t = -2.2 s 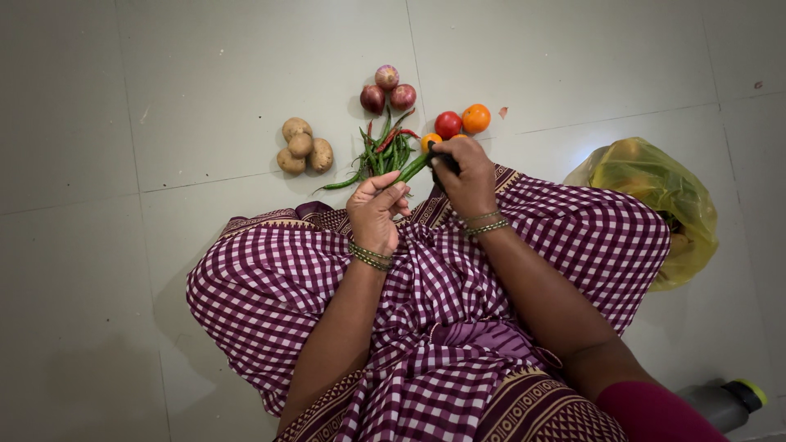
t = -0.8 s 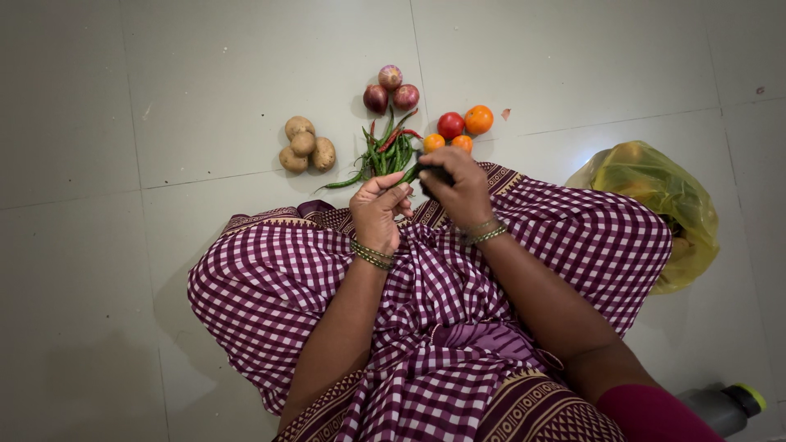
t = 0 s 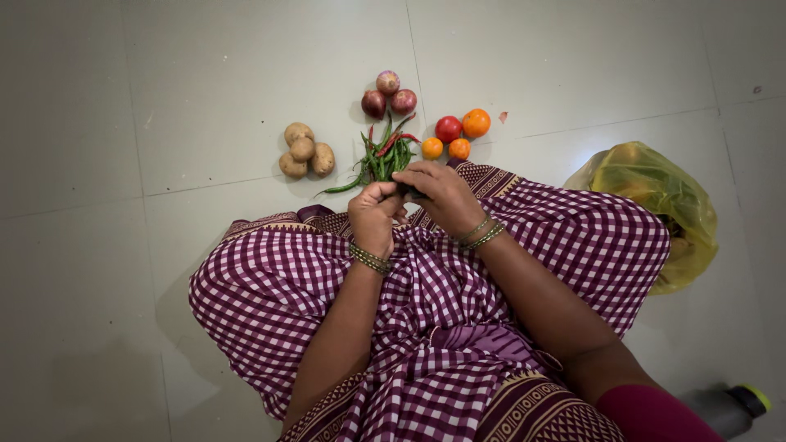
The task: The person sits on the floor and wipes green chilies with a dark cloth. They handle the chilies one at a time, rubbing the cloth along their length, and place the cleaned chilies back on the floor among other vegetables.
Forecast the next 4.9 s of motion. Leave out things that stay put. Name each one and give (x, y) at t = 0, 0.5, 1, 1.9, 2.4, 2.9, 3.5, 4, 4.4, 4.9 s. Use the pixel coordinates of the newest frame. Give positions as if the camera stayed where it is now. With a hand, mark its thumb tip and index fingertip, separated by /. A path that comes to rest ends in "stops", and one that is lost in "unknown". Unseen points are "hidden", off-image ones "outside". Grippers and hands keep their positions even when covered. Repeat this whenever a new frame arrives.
small bunch of green chilies: (410, 184) (411, 188) (411, 188) (417, 191) (417, 189) (417, 187) (416, 189) (424, 188) (427, 186) (418, 187)
small dark cloth: (413, 192) (424, 189) (427, 188) (427, 188) (404, 188) (420, 175) (417, 176) (426, 167) (431, 162) (417, 172)
left hand: (398, 193)/(400, 187) (401, 192)/(400, 183) (400, 192)/(400, 182) (420, 197)/(427, 197) (410, 192)/(413, 182) (421, 198)/(425, 185) (420, 197)/(424, 187) (423, 201)/(429, 187) (425, 200)/(430, 186) (421, 197)/(423, 191)
right hand: (411, 197)/(396, 174) (418, 202)/(414, 179) (421, 200)/(415, 179) (436, 185)/(424, 170) (411, 206)/(401, 177) (423, 184)/(416, 169) (423, 185)/(423, 174) (431, 175)/(433, 164) (433, 169)/(436, 158) (423, 183)/(423, 171)

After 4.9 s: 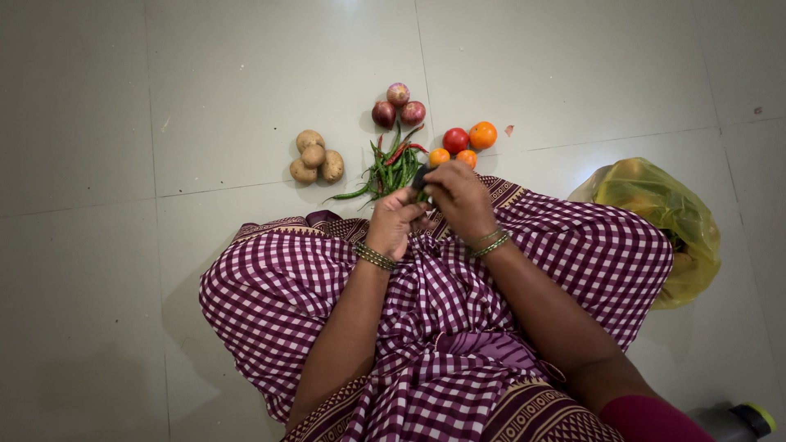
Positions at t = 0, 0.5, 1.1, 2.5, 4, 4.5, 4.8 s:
left hand: (425, 203)/(428, 197) (416, 200)/(421, 190) (415, 199)/(419, 190) (422, 203)/(427, 188) (411, 196)/(415, 181) stops
right hand: (428, 189)/(429, 177) (420, 194)/(421, 182) (417, 193)/(418, 180) (438, 175)/(439, 165) (420, 194)/(422, 181) (436, 178)/(438, 166) (427, 187)/(426, 176)

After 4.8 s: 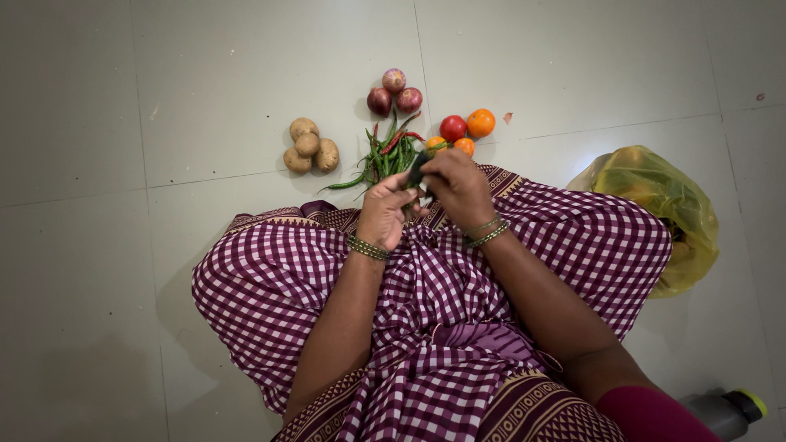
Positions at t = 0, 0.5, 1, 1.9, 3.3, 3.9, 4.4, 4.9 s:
small bunch of green chilies: (416, 177) (419, 170) (416, 179) (415, 179) (422, 177) (427, 172) (439, 167) (436, 179)
small dark cloth: (419, 169) (414, 175) (426, 165) (424, 167) (440, 165) (447, 166) (443, 180) (437, 181)
left hand: (414, 190)/(420, 172) (411, 190)/(415, 172) (415, 190)/(419, 173) (413, 190)/(418, 172) (416, 193)/(422, 175) (419, 194)/(425, 175) (421, 195)/(434, 177) (429, 208)/(427, 198)
right hand: (427, 179)/(426, 168) (421, 189)/(421, 175) (430, 176)/(432, 164) (430, 178)/(431, 167) (440, 169)/(443, 155) (447, 159)/(450, 149) (439, 162)/(443, 153) (434, 173)/(435, 163)

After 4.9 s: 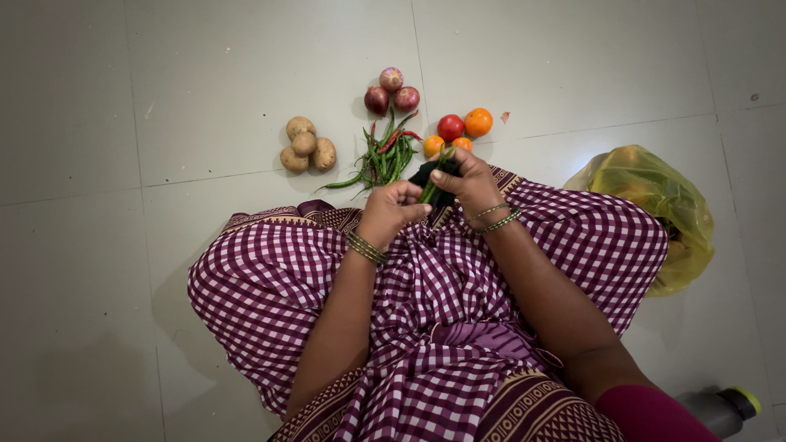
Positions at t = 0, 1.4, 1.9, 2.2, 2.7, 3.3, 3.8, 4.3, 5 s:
small bunch of green chilies: (435, 179) (418, 186) (413, 181) (419, 187) (422, 189) (423, 185) (419, 187) (414, 184) (421, 187)
small dark cloth: (436, 180) (433, 170) (415, 186) (428, 173) (433, 171) (433, 167) (427, 172) (416, 183) (430, 173)
left hand: (428, 208)/(426, 197) (411, 199)/(413, 183) (408, 197)/(410, 181) (412, 198)/(414, 182) (415, 200)/(418, 183) (414, 198)/(417, 181) (412, 197)/(416, 182) (407, 193)/(409, 178) (413, 198)/(417, 181)
right hand: (433, 173)/(433, 163) (434, 172)/(431, 160) (414, 192)/(413, 171) (429, 170)/(427, 160) (435, 167)/(433, 156) (432, 170)/(431, 155) (429, 170)/(424, 159) (420, 180)/(415, 171) (433, 170)/(429, 160)

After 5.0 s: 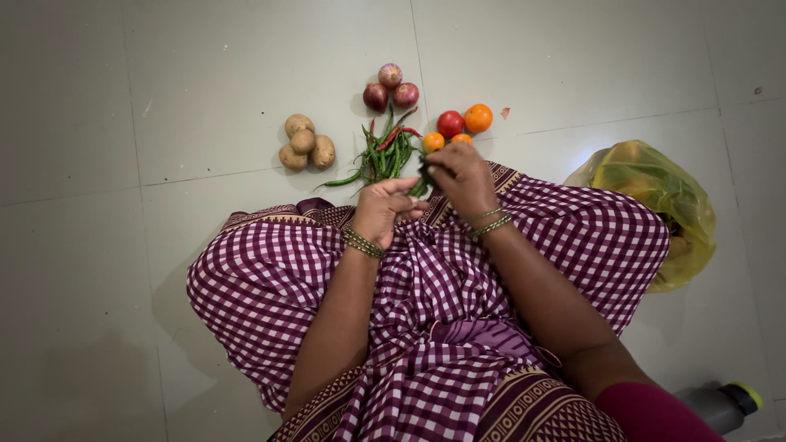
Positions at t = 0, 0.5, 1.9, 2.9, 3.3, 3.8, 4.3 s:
small dark cloth: (429, 172) (414, 183) (434, 170) (409, 184) (427, 172) (435, 171) (427, 177)
right hand: (432, 168)/(428, 159) (417, 182)/(413, 171) (435, 167)/(434, 154) (414, 190)/(410, 178) (428, 171)/(425, 159) (437, 164)/(436, 153) (427, 173)/(424, 164)

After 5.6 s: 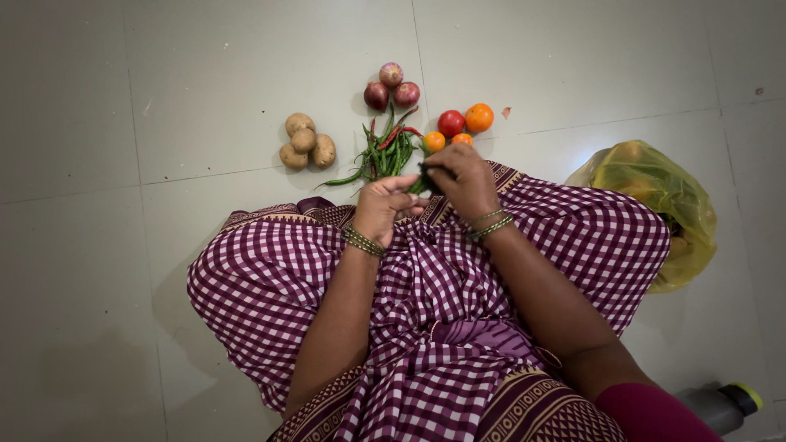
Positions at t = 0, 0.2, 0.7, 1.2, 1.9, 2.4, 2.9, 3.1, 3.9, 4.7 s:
small bunch of green chilies: (419, 184) (420, 184) (424, 183) (417, 185) (422, 184) (417, 188) (412, 196) (413, 197) (407, 197) (420, 202)
small dark cloth: (429, 177) (430, 176) (436, 171) (427, 176) (435, 173) (431, 181) (423, 187) (424, 187) (414, 196) (433, 192)
left hand: (412, 194)/(417, 177) (414, 195)/(417, 178) (416, 197)/(421, 179) (411, 195)/(414, 177) (414, 196)/(418, 179) (409, 202)/(416, 181) (409, 205)/(413, 181) (410, 207)/(413, 183) (409, 204)/(411, 185) (413, 211)/(419, 192)
right hand: (431, 169)/(428, 161) (432, 168)/(428, 159) (437, 164)/(436, 152) (430, 171)/(427, 162) (434, 164)/(432, 154) (431, 175)/(428, 166) (422, 190)/(421, 185) (424, 188)/(423, 181) (416, 209)/(414, 201) (431, 182)/(430, 177)

